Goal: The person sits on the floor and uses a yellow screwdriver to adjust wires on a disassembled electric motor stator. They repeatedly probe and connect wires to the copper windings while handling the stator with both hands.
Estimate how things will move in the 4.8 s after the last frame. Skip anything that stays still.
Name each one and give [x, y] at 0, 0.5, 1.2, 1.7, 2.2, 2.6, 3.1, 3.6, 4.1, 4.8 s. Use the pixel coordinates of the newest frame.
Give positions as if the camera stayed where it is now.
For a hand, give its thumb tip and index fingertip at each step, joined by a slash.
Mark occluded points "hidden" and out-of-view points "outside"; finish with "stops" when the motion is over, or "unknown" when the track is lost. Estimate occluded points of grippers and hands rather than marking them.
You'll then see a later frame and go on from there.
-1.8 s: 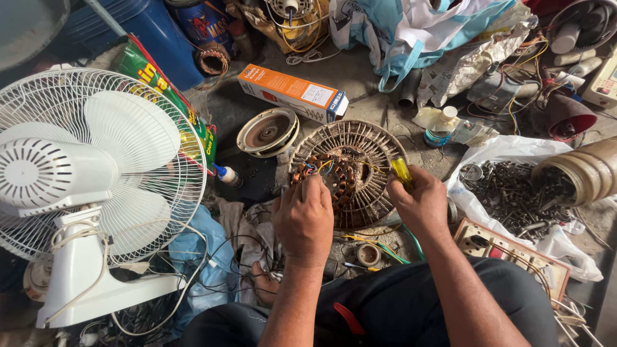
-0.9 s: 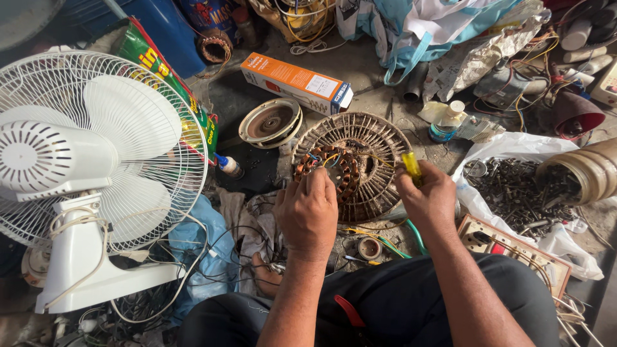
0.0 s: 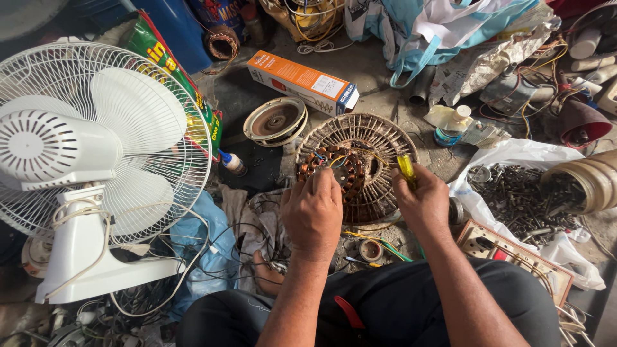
yellow test wire: [335, 160] [334, 160] [334, 159] [333, 160] [333, 161] [333, 161] [332, 161] [330, 163] [315, 208] [316, 208]
left hand: [328, 173]/[327, 177] [326, 172]/[326, 177] [325, 174]/[325, 178] [326, 174]/[324, 176] [325, 173]/[324, 178] [324, 174]/[324, 179] [324, 176]/[321, 180] [322, 176]/[318, 182] [306, 218]/[304, 221] [308, 222]/[306, 224]
right hand: [394, 173]/[396, 173] [407, 175]/[405, 180] stops

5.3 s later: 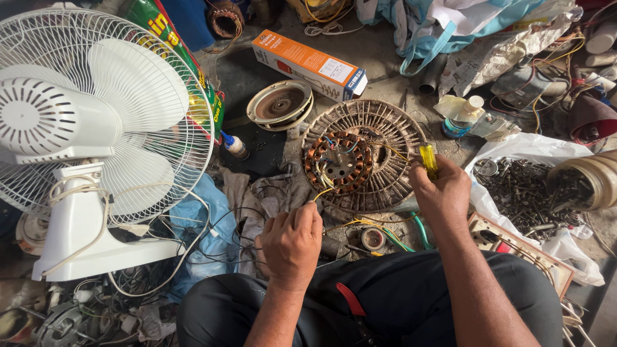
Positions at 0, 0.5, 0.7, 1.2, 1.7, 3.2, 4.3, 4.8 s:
yellow-handled screwdriver: [428, 159] [427, 160] [430, 159] [426, 159] [409, 216] [369, 183] [362, 195] [365, 194]
yellow test wire: [322, 193] [322, 196] [322, 196] [322, 196] [298, 199] [263, 149] stops
yellow test wire: [396, 152] [395, 153] [398, 151] [395, 152] hidden [256, 149] stops
motor stator with copper windings: [338, 162] [338, 162] [338, 162] [338, 162] [338, 162] [327, 160] stops
left hand: [312, 206]/[309, 207] [313, 209]/[312, 211] [313, 211]/[312, 212] [312, 209]/[310, 212] [282, 219]/[295, 211] [263, 162]/[275, 162] stops
right hand: [417, 165]/[415, 169] [417, 165]/[415, 169] [417, 163]/[414, 166] [416, 166]/[413, 170] [390, 214]/[390, 215] [339, 190]/[349, 182] [327, 196]/[333, 190] [332, 199]/[337, 193]

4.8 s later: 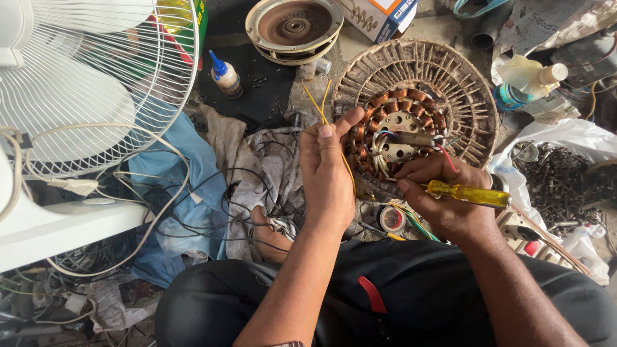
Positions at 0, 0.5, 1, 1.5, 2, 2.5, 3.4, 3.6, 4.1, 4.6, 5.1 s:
yellow-handled screwdriver: [458, 193] [460, 193] [459, 201] [459, 194] [458, 185] [461, 186] [457, 189] [459, 188] [458, 193] [422, 276] [591, 221]
yellow test wire: [323, 102] [331, 103] [329, 97] [330, 98] [330, 98] [331, 98] [331, 97] [328, 95] [329, 97] [356, 156] [385, 190]
yellow test wire: [314, 104] [321, 102] [320, 98] [320, 98] [320, 98] [321, 98] [321, 97] [318, 97] [320, 97] [345, 168] [430, 146]
left hand: [322, 127]/[335, 127] [329, 127]/[340, 126] [326, 121]/[336, 125] [327, 122]/[336, 124] [325, 121]/[336, 125] [328, 119]/[338, 124] [326, 118]/[338, 122] [324, 119]/[336, 123] [324, 118]/[336, 123] [351, 191]/[359, 184] [369, 204]/[364, 207]
right hand: [404, 188]/[412, 182] [404, 189]/[417, 186] [405, 184]/[414, 178] [403, 182]/[412, 178] [401, 182]/[407, 174] [402, 182]/[409, 174] [401, 183]/[410, 175] [400, 182]/[409, 176] [405, 187]/[414, 182] [396, 248]/[390, 231] [549, 195]/[540, 175]

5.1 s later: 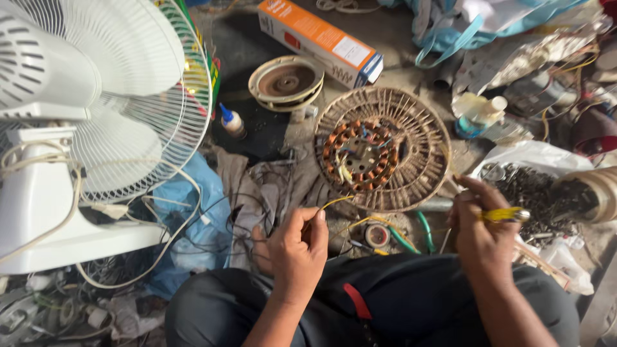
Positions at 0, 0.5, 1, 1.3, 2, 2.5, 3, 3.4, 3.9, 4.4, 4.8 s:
yellow-handled screwdriver: [501, 215] [472, 163] [477, 171] [481, 173] [487, 175] [479, 173] [481, 173] [465, 240] [350, 280] [446, 223] [430, 215]
yellow test wire: [333, 201] [335, 197] [333, 196] [335, 194] [332, 195] [331, 196] [332, 196] [318, 195] [331, 202] [278, 141] [278, 141]
yellow test wire: [370, 166] [434, 145] [429, 152] [432, 155] [433, 154] [430, 156] [431, 155] [379, 177] [310, 205] [301, 175] [298, 176]
left hand: [321, 213]/[317, 216] [323, 209]/[318, 210] [321, 207]/[317, 207] [321, 206]/[315, 206] [320, 206]/[316, 209] [321, 207]/[316, 208] [321, 206]/[317, 209] [308, 208]/[312, 213] [321, 228]/[332, 227] [276, 155]/[287, 156] [276, 156]/[287, 158]
right hand: [467, 197]/[460, 182] [460, 164]/[450, 155] [465, 175]/[455, 167] [468, 177]/[457, 169] [470, 177]/[458, 166] [465, 179]/[455, 169] [466, 179]/[456, 169] [461, 220]/[443, 212] [343, 251]/[340, 236] [412, 199]/[405, 198] [396, 199]/[399, 191]

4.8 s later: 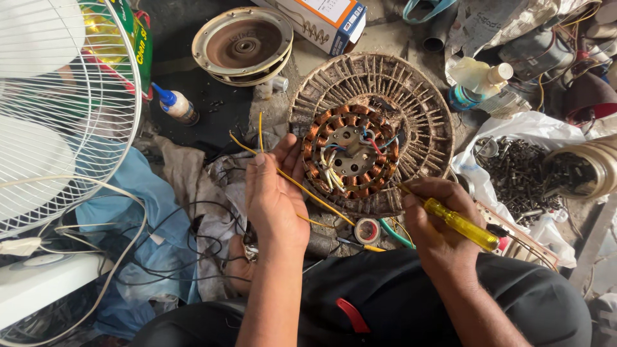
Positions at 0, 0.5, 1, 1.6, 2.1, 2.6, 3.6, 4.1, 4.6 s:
yellow-handled screwdriver: [455, 221] [460, 210] [446, 191] [400, 191] [397, 185] [441, 158] [555, 142] [489, 152] [490, 151]
yellow test wire: [260, 135] [266, 137] [266, 135] [272, 135] [273, 134] [273, 133] [408, 191] [401, 182] [403, 184]
yellow test wire: [289, 178] [291, 179] [295, 181] [298, 180] [301, 181] [300, 180] [510, 100] [450, 144] [447, 143]
motor stator with copper windings: [350, 152] [353, 153] [353, 152] [356, 154] [357, 153] [356, 152] [376, 150] stops
left hand: [260, 154]/[273, 155] [263, 157]/[280, 153] [264, 157]/[280, 150] [270, 155]/[283, 150] [271, 155]/[284, 151] [272, 154]/[283, 150] [394, 205]/[389, 205] [389, 196]/[384, 198] [391, 197]/[386, 199]
right hand: [411, 201]/[415, 191] [417, 195]/[421, 192] [423, 191]/[417, 184] [412, 198]/[386, 169] [400, 193]/[394, 170] [419, 164]/[424, 159] [538, 154]/[525, 142] [478, 164]/[469, 156] [479, 167]/[468, 156]

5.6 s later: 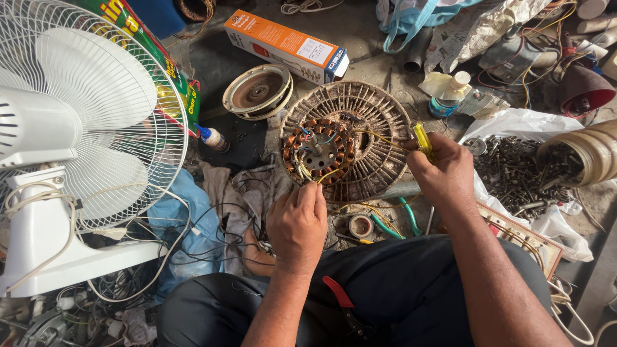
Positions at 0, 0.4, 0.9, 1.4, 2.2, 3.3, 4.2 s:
yellow-handled screwdriver: [423, 141] [423, 142] [429, 138] [417, 157] [412, 156] [346, 240] [486, 210]
yellow test wire: [327, 175] [328, 174] [327, 176] [328, 177] [327, 177] [303, 191] [236, 175]
yellow test wire: [386, 140] [387, 141] [389, 137] [363, 151] [359, 155] [288, 197] [231, 173]
left hand: [319, 186]/[314, 189] [318, 186]/[314, 189] [319, 186]/[314, 190] [317, 192]/[313, 194] [316, 189]/[313, 191] [300, 222]/[310, 222] [237, 194]/[244, 196]
right hand: [416, 155]/[410, 150] [415, 156]/[409, 152] [419, 151]/[411, 146] [398, 168]/[392, 161] [393, 170]/[386, 163] [341, 244]/[336, 226] [476, 227]/[486, 209]

